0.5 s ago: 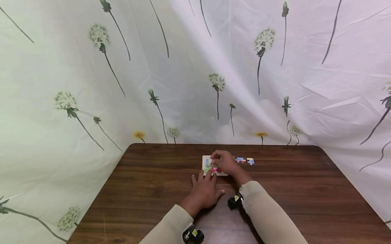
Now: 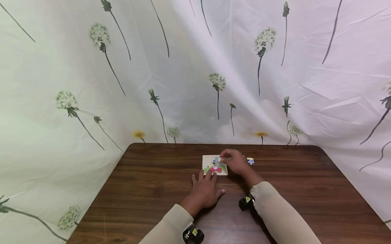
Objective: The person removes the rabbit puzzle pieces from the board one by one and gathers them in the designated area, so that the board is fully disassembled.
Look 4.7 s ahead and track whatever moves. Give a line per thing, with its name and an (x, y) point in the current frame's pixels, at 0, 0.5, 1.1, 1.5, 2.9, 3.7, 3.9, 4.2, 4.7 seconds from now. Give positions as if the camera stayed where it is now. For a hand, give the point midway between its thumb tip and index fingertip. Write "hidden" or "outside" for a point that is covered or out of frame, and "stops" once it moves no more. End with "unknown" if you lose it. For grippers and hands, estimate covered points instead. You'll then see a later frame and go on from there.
light blue and yellow puzzle piece: (217, 160) (227, 160) (230, 162) (232, 165) stops
right hand: (213, 158) (222, 159) (225, 161) (227, 163) (226, 168) (225, 167) (225, 166) (224, 164) (216, 163)

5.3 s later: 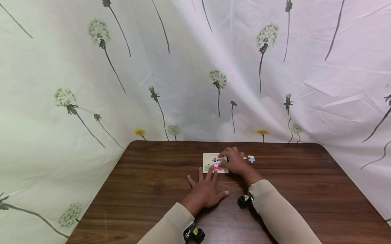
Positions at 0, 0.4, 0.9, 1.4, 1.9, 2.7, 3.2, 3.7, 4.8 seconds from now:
white rabbit face puzzle piece: (216, 162) (216, 162) (216, 161) (217, 160) (217, 160) (220, 159) (231, 160) (238, 160) (242, 166)
right hand: (210, 160) (210, 159) (209, 160) (210, 160) (209, 158) (213, 157) (223, 158) (230, 160) (235, 161)

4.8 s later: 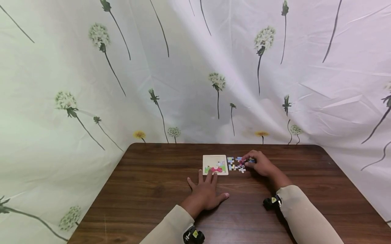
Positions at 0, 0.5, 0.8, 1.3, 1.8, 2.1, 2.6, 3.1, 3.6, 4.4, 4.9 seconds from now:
right hand: (235, 163) (235, 168) (235, 167) (234, 164) (228, 163) (222, 163) (216, 163) (212, 163) stops

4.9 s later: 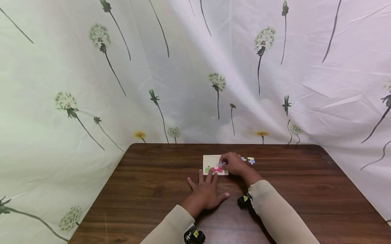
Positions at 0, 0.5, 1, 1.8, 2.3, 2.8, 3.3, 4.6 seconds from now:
pale blue and pink puzzle piece: (221, 164) (222, 164) (222, 163) (229, 160) (240, 161) (249, 164) (251, 167) (252, 168)
right hand: (212, 166) (213, 166) (214, 165) (220, 161) (231, 162) (241, 163) (245, 165) (246, 160)

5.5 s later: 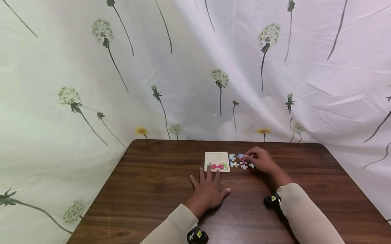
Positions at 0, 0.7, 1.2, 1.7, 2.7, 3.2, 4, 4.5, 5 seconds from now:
green corner puzzle piece: (209, 166) (209, 166) (209, 166) (209, 166) (209, 166) (209, 166) (209, 165) (217, 164) (226, 165)
right hand: (237, 157) (220, 158) (210, 158) (205, 160) (204, 166) (203, 164) (202, 162) (210, 160) (220, 161)

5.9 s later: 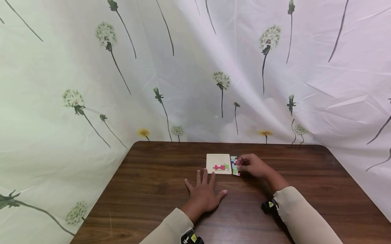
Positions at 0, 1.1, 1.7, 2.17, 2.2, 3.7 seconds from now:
right hand: (229, 167) (229, 174) (229, 172) (226, 169) (226, 169) (212, 167)

